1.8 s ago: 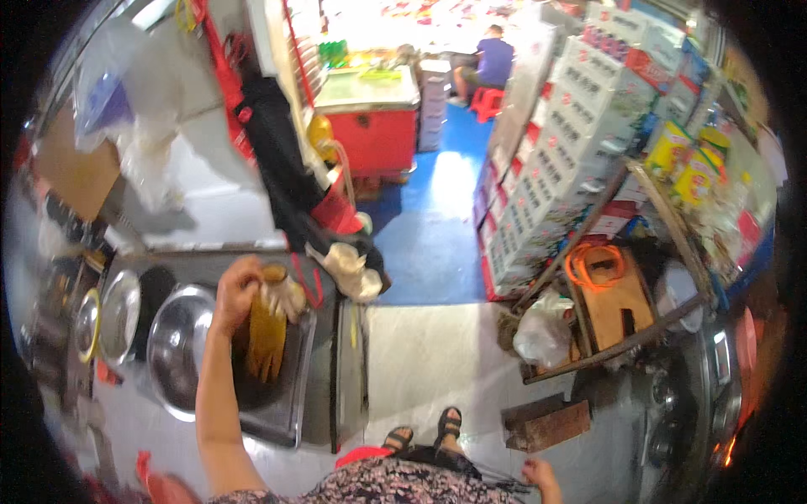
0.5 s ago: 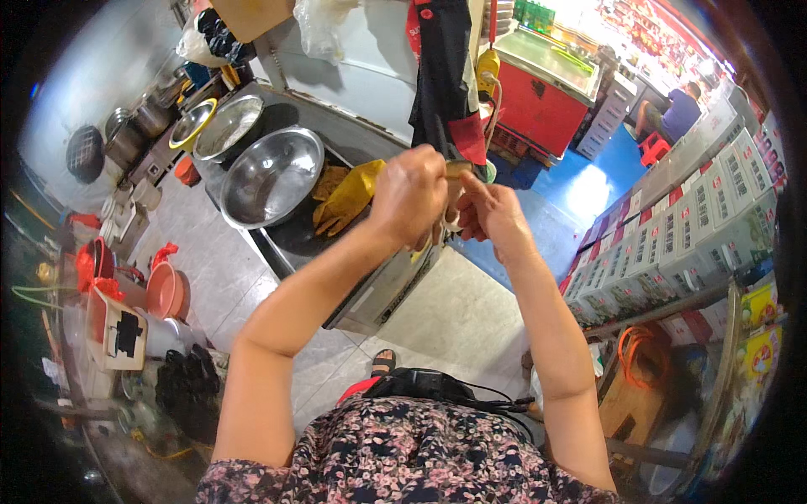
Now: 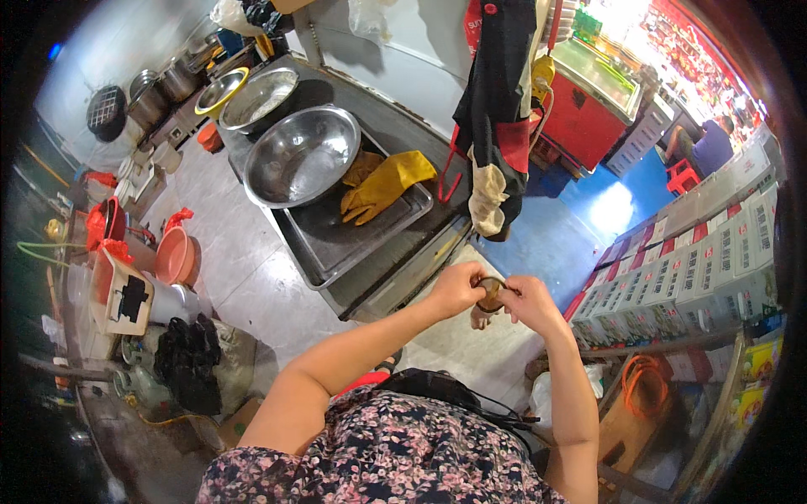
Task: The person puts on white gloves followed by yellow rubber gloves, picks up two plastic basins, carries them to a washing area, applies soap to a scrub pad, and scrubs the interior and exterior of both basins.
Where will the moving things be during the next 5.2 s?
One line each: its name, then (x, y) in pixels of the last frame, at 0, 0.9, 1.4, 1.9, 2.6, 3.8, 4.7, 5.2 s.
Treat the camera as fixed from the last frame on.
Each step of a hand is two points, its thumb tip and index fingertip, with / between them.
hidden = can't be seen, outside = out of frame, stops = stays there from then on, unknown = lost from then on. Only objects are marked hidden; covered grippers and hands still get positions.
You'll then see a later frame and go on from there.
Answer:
cream work glove with black print: (487, 300) (486, 289) (524, 300) (532, 305) (560, 295) (568, 226) (487, 170) (450, 196)
long yellow rubber glove: (387, 184) (387, 184) (387, 184) (387, 184) (387, 184) (387, 184) (365, 107) (404, 202)
left hand: (483, 290)/(483, 282) (497, 316)/(498, 309) (516, 334)/(521, 324) (523, 346)/(529, 339) (545, 340)/(541, 338) (518, 246)/(514, 246) (337, 111)/(344, 105) (404, 227)/(408, 210)
right hand: (507, 294)/(509, 301) (499, 309)/(490, 294) (515, 281)/(501, 282) (513, 292)/(509, 291) (572, 266)/(549, 255) (552, 199)/(553, 191) (459, 151)/(447, 155) (415, 182)/(411, 192)

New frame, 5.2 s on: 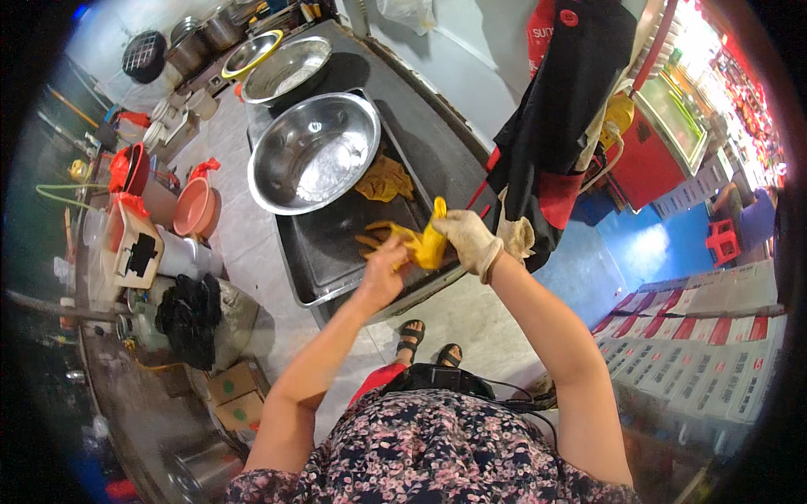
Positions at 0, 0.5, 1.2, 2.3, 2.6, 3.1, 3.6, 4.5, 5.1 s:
cream work glove with black print: (470, 241) (467, 275) (459, 257) (493, 258) (499, 261) (505, 270) (505, 272) (489, 211) (452, 257)
long yellow rubber glove: (414, 242) (407, 261) (399, 248) (434, 258) (436, 262) (438, 267) (441, 264) (426, 206) (428, 203)
long yellow rubber glove: (385, 180) (385, 180) (385, 180) (385, 180) (385, 180) (400, 225) (406, 223) (358, 227) (358, 238)
left hand: (411, 263)/(419, 245) (416, 264)/(417, 246) (403, 291)/(410, 282) (404, 246)/(411, 233) (400, 278)/(409, 260) (362, 217)/(367, 207) (400, 190)/(400, 191) (341, 218)/(342, 216) (340, 254)/(336, 252)
right hand: (432, 217)/(427, 224) (425, 278)/(427, 281) (425, 249)/(426, 245) (471, 241)/(471, 243) (476, 246)/(476, 248) (482, 256)/(480, 255) (480, 256)/(480, 259) (464, 192)/(467, 182) (419, 249)/(414, 234)

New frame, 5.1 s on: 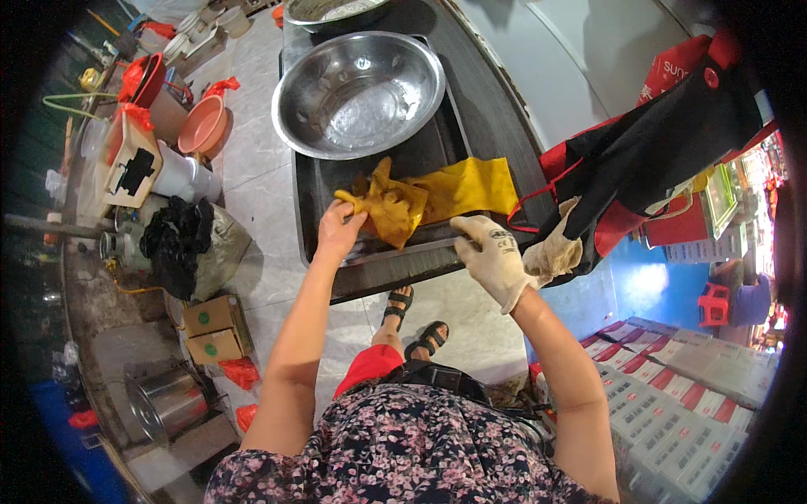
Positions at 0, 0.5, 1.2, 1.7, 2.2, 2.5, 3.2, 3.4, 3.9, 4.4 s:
cream work glove with black print: (494, 258) (456, 228) (451, 280) (508, 299) (570, 374) (577, 458) hidden hidden hidden outside
long yellow rubber glove: (388, 205) (382, 214) (349, 226) (358, 229) (365, 237) stops
left hand: (361, 217)/(357, 213) (379, 199)/(377, 188) (316, 234)/(318, 235) (312, 255)/(317, 238) (447, 243)/(453, 230) (520, 272)/(524, 266) (552, 360)/(560, 357) (550, 375)/(560, 373) outside (598, 490)/(605, 490)
right hand: (461, 240)/(458, 220) (430, 207)/(426, 202) (418, 280)/(419, 269) (480, 292)/(480, 281) (584, 352)/(569, 334) (600, 440)/(603, 427) unknown

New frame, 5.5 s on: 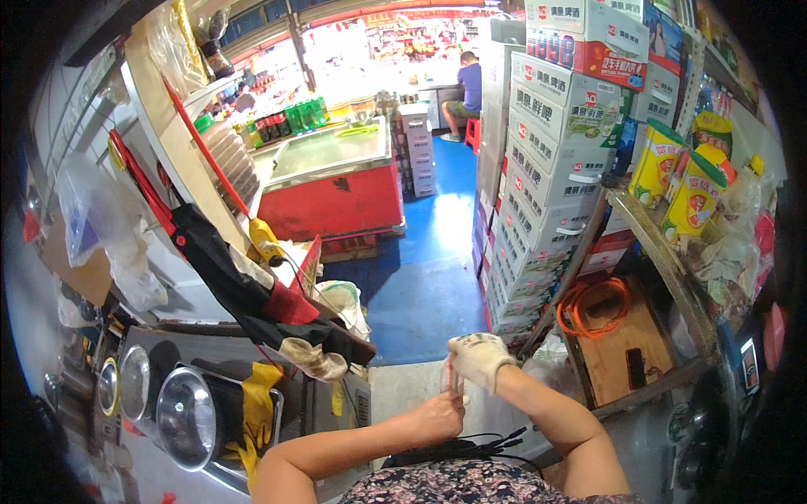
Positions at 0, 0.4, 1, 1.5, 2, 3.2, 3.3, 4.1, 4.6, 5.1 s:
cream work glove with black print: (480, 359) (462, 376) (446, 376) (439, 362) (450, 373) (419, 365) (442, 349) (419, 374) (340, 390) (404, 335)
white knit glove with orange cuff: (453, 378) (424, 340) (405, 337) (386, 305) (407, 315) (324, 409) (289, 460) outside (290, 416) (375, 380)
long yellow rubber glove: (248, 462) (248, 462) (248, 462) (248, 462) (248, 462) (248, 462) (248, 462) (260, 474) (292, 404) (360, 350)
left hand: (443, 426)/(449, 412) (430, 348)/(438, 335) (431, 322)/(426, 329) (401, 277)/(403, 267) (414, 289)/(398, 262) (316, 389)/(323, 384) (281, 437)/(282, 433) outside/(251, 502) (280, 401)/(276, 394) (377, 367)/(375, 362)
right hand: (457, 358)/(458, 355) (439, 363)/(441, 359) (419, 367)/(419, 361) (406, 354)/(416, 355) (412, 382)/(415, 378) (395, 384)/(388, 376) (418, 362)/(413, 354) (391, 387)/(387, 382) (310, 404)/(297, 392) (385, 349)/(356, 333)

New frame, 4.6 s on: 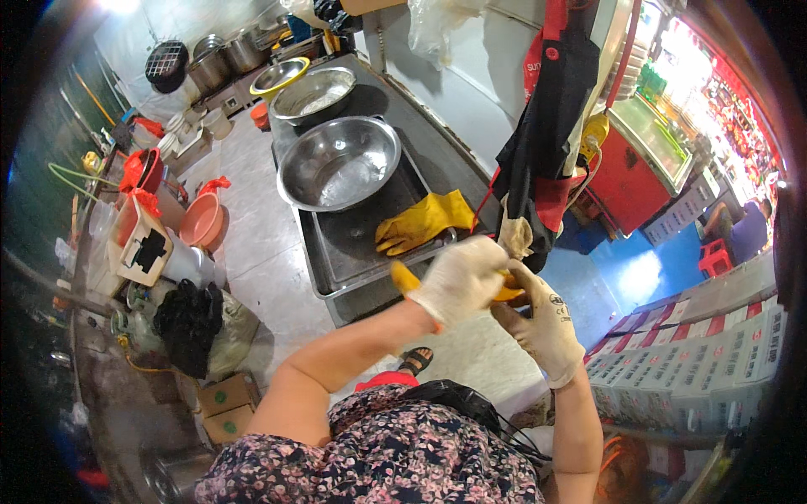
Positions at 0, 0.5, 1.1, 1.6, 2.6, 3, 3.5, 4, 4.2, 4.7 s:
cream work glove with black print: (546, 328) (607, 344) (575, 367) (528, 378) (518, 388) (517, 397) (623, 366) (636, 364) (633, 366) (610, 363)
white knit glove with orange cuff: (460, 278) (539, 331) (520, 356) (493, 323) hidden hidden hidden hidden hidden hidden
long yellow rubber glove: (502, 289) (574, 310) (547, 343) (485, 297) (550, 272) (546, 262) (562, 285) (574, 321) (571, 344) (564, 345)
left hand: (493, 272)/(498, 263) (565, 335)/(567, 330) (541, 364)/(541, 360) (529, 316)/(527, 310) (556, 267)/(566, 250) (546, 269)/(556, 251) (598, 276)/(610, 256) (630, 331)/(646, 302) (629, 350)/(647, 317) (631, 372)/(654, 333)
right hand: (509, 304)/(510, 282) (582, 330)/(587, 296) (548, 349)/(546, 347) (531, 356)/(532, 352) (499, 357)/(498, 356) (493, 369)/(493, 369) (603, 329)/(612, 309) (638, 323)/(639, 310) (642, 316)/(643, 307) (609, 317)/(605, 309)

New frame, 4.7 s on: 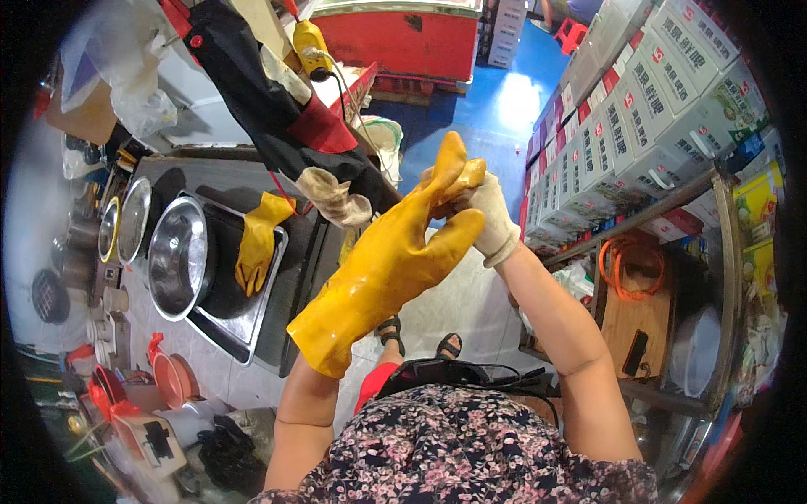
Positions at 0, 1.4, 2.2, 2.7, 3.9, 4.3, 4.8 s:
cream work glove with black print: (488, 217) (503, 334) (459, 284) (361, 307) (361, 316) (366, 213) (346, 234)
long yellow rubber glove: (388, 258) (351, 273) (369, 292) (303, 228) (283, 221) (275, 229) (294, 268)
left hand: (479, 228)/(470, 161) (453, 273)/(417, 181) (365, 207)/(386, 180) (296, 156)/(288, 147) (238, 167)/(276, 121) (329, 204)/(284, 131) (337, 230)/(324, 195)
right hand: (438, 180)/(431, 175) (467, 323)/(449, 305) (417, 253)/(408, 255) (318, 322)/(330, 306) (326, 341)/(330, 333) (311, 203)/(323, 199) (303, 238)/(312, 237)

